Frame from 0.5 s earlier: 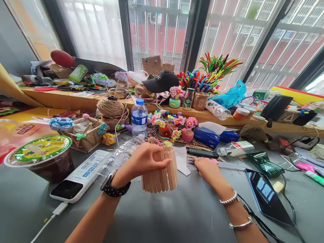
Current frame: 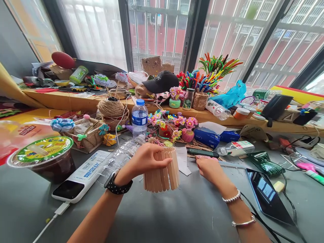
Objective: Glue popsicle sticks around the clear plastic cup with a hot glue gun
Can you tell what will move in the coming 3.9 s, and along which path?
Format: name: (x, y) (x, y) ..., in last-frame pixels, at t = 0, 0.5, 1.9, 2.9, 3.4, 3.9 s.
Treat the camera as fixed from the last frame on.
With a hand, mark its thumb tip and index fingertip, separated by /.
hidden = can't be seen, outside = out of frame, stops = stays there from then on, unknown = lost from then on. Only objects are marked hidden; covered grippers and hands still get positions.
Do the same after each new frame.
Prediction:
clear plastic cup covered with popsicle sticks: (161, 172) (165, 178) (177, 185) (173, 186) (176, 185) (177, 186)
wooden popsicle stick: hidden (202, 165) (196, 183) (192, 190) stops
left hand: (171, 159)/(155, 160) (175, 164)/(160, 164) (187, 170)/(172, 172) (189, 181)/(181, 174) (187, 178)/(180, 172) (188, 178)/(177, 174)
right hand: (203, 166)/(199, 167) (207, 167)/(202, 165) (195, 158)/(195, 161) (182, 166)/(182, 160) (181, 168)/(180, 166) (181, 167)/(179, 162)

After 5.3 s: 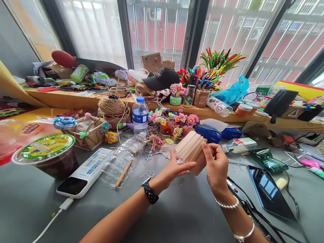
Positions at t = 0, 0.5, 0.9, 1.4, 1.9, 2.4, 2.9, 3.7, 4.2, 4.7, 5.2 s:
left hand: (195, 162)/(181, 147) (190, 159)/(179, 141) (188, 159)/(177, 139) (188, 158)/(179, 141) (188, 158)/(178, 144) (187, 157)/(177, 144) unknown
right hand: (204, 145)/(205, 148) (202, 145)/(204, 147) (201, 145)/(203, 147) (200, 145)/(202, 147) (200, 145)/(203, 147) (195, 148)/(200, 145) (189, 153)/(200, 144) (198, 146)/(202, 144) (193, 150)/(202, 144) (198, 146)/(202, 144) (203, 144)/(204, 146)

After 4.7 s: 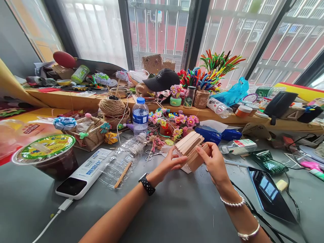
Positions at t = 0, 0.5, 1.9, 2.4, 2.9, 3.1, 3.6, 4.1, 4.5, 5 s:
right hand: (198, 148)/(202, 145) (202, 145)/(204, 147) (205, 144)/(205, 146) (200, 146)/(201, 148) (203, 144)/(201, 148) (203, 144)/(201, 149) (201, 146)/(200, 148) (201, 148)/(199, 150) (200, 148)/(199, 149) (198, 146)/(198, 150)

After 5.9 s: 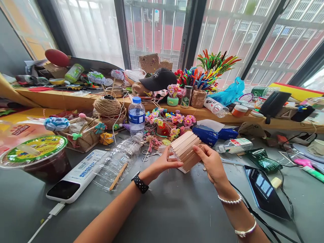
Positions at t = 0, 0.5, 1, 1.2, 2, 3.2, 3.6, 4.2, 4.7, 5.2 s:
clear plastic cup covered with popsicle sticks: (186, 151) (188, 150) (189, 150) (185, 155) (183, 162) (184, 159) stops
left hand: (182, 164)/(176, 143) (178, 153)/(178, 144) (171, 148)/(168, 142) (165, 141)/(164, 139) (184, 159)/(183, 159) (185, 160)/(178, 144) (184, 158)/(177, 142) (186, 160)/(178, 141) (187, 163)/(187, 145) (185, 161)/(189, 148)
right hand: (194, 146)/(193, 147) (197, 145)/(195, 147) (199, 145)/(197, 146) (192, 149)/(193, 152) (187, 153)/(186, 157) (190, 151)/(187, 155) stops

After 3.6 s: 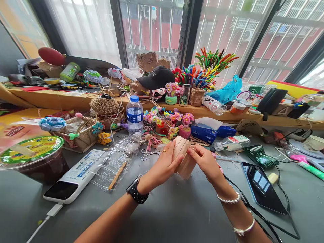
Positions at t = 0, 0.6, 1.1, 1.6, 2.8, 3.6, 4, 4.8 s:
left hand: (183, 156)/(176, 140) (184, 158)/(177, 140) (186, 161)/(185, 143) (184, 159)/(188, 146) (174, 192)/(188, 150) (174, 179)/(188, 155) (177, 173)/(188, 155) (179, 174)/(191, 158)
right hand: (188, 148)/(186, 152) (188, 147)/(187, 153) (188, 147)/(186, 152) (187, 148)/(185, 151) (187, 148)/(187, 152) (189, 146)/(188, 153) (189, 146)/(187, 153) (191, 146)/(192, 157)

